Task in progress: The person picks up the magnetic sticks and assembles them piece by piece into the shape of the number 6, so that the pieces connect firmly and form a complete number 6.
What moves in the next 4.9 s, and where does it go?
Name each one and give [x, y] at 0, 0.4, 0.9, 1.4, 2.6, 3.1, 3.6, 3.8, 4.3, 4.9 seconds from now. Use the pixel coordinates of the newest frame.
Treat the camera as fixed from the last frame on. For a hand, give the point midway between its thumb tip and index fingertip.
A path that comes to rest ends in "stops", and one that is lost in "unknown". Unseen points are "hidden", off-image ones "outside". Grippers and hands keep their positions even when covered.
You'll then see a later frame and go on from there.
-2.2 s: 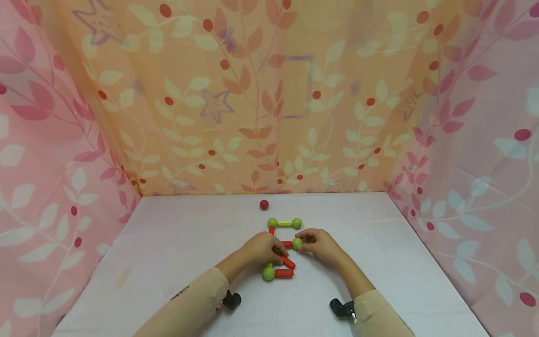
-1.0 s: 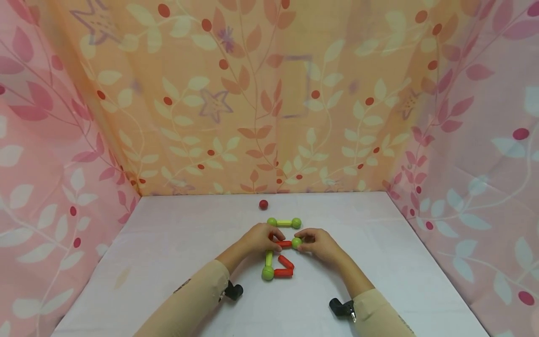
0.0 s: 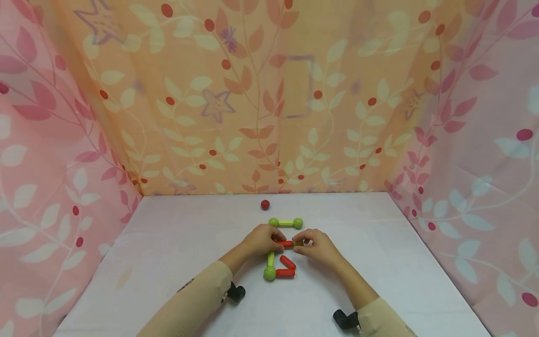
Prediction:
red magnetic stick: [288, 262] [288, 262] [287, 262] [289, 260] [304, 255] [301, 256] stops
left hand: [284, 248] [284, 247] [283, 247] [283, 247] [284, 247] [284, 247] [284, 246] [285, 246] [274, 218] [263, 202]
right hand: [293, 246] [288, 257] [284, 263] [287, 261] [303, 256] stops

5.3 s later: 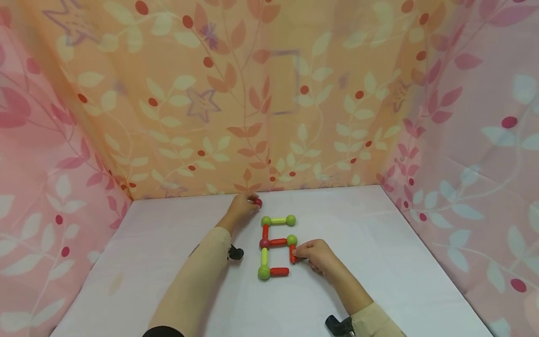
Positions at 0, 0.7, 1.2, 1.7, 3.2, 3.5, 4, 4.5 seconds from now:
red magnetic ball: [258, 202] [259, 200] [270, 212] [275, 228] [286, 257] [289, 258] [290, 259] [293, 262]
left hand: [257, 203] [258, 200] [269, 213] [275, 229] [286, 260] [288, 262] [290, 264] [292, 267]

